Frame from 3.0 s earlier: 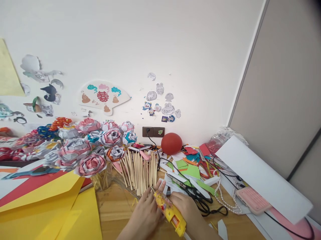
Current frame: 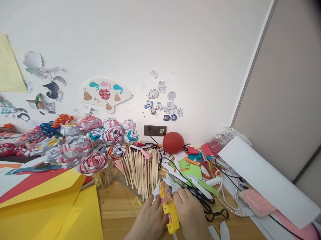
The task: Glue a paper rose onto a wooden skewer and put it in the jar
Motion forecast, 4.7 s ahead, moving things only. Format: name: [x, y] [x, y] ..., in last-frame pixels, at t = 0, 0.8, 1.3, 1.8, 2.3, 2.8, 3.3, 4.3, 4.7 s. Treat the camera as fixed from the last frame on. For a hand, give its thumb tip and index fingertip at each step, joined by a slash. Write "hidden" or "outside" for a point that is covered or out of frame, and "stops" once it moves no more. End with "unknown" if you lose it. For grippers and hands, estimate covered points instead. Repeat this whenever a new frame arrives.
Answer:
yellow hot glue gun: [169, 205] [177, 190] [181, 182] [182, 181] [193, 174] [193, 174] [189, 176] [191, 175] [191, 175]
left hand: [170, 218]/[170, 211] [174, 223]/[172, 218] [174, 224]/[176, 213] [174, 229]/[175, 213] [178, 232]/[179, 209] [178, 232]/[180, 207] [177, 233]/[179, 207] [178, 231]/[181, 207] [178, 230]/[180, 206]
right hand: [180, 195]/[174, 204] [182, 194]/[180, 193] [186, 194]/[184, 182] [186, 193]/[185, 180] [190, 179]/[194, 174] [189, 178]/[194, 174] [188, 184]/[191, 174] [192, 184]/[194, 173] [192, 184]/[195, 173]

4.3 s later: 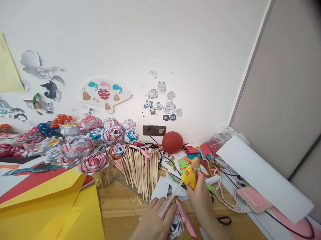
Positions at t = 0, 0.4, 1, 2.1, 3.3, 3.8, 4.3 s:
yellow hot glue gun: [191, 173] [191, 174] [193, 173] [191, 173] [194, 181] [196, 180] [194, 179]
white, pink and blue paper rose: [175, 225] [175, 225] [176, 227] [176, 226] [165, 202] [163, 200] [162, 200]
left hand: [178, 228]/[181, 205] [178, 227]/[180, 204] [179, 230]/[181, 206] [177, 229]/[180, 205] [161, 205]/[166, 190] [162, 202]/[165, 189] [161, 201]/[164, 189]
right hand: [191, 182]/[194, 171] [192, 182]/[194, 171] [193, 180]/[196, 171] [193, 183]/[194, 172] [187, 177]/[189, 191] [190, 175]/[188, 189] [187, 178]/[186, 181]

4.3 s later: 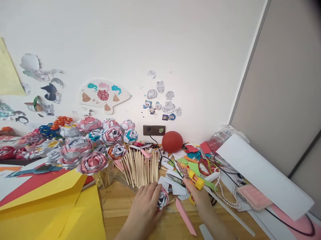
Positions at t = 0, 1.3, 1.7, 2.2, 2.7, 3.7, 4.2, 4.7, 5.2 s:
yellow hot glue gun: [193, 178] [197, 161] [206, 162] [204, 164] [201, 165] [196, 168] [200, 168] [203, 168] [203, 168]
right hand: [186, 177]/[185, 180] [199, 168]/[197, 166] [199, 168]/[206, 168] [201, 173]/[204, 174] [198, 174]/[201, 176] [194, 178]/[193, 179] [194, 173]/[198, 176] [198, 176]/[199, 177] [198, 177]/[198, 178]

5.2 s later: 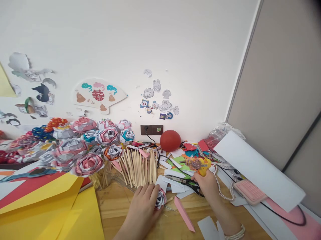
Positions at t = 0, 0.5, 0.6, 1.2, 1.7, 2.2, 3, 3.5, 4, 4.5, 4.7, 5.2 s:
yellow hot glue gun: [201, 165] [199, 166] [198, 166] [198, 166] [191, 164] [190, 164] [191, 165] [180, 171] [167, 178] [175, 173] stops
white, pink and blue paper rose: [160, 197] [159, 197] [159, 197] [160, 197] [160, 199] [160, 199] [160, 199] [160, 200] [160, 200] [160, 201] [161, 200] [164, 203]
left hand: [160, 202]/[161, 189] [159, 203]/[160, 189] [159, 202]/[160, 189] [159, 202]/[160, 189] [160, 203]/[161, 190] [160, 203]/[161, 190] [160, 204]/[161, 191] [160, 204]/[161, 193] [161, 203]/[161, 196] [160, 205]/[161, 196] [161, 203]/[162, 195] [165, 207]/[167, 191]
right hand: [196, 175]/[195, 176] [196, 176]/[194, 175] [196, 176]/[194, 175] [191, 170]/[198, 175] [189, 174]/[192, 168] [190, 171]/[191, 170] [190, 172]/[191, 166] unknown

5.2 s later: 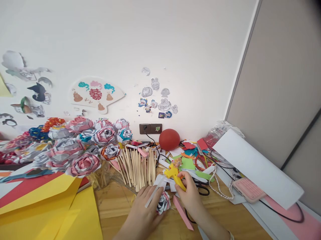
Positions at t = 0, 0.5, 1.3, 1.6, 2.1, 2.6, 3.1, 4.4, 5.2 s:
yellow hot glue gun: [174, 172] [167, 178] [151, 186] [175, 168] [161, 179] [161, 180] stops
right hand: [180, 186]/[178, 178] [177, 192]/[173, 184] [164, 203]/[157, 192] [179, 180]/[177, 174] [171, 195]/[166, 187] [171, 194]/[165, 187] [175, 193]/[169, 185] stops

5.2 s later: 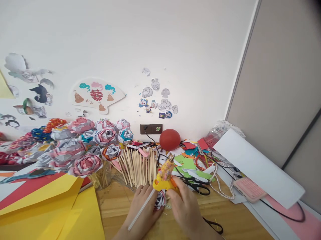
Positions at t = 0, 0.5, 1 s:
yellow hot glue gun: [165, 179] [169, 173] [167, 176]

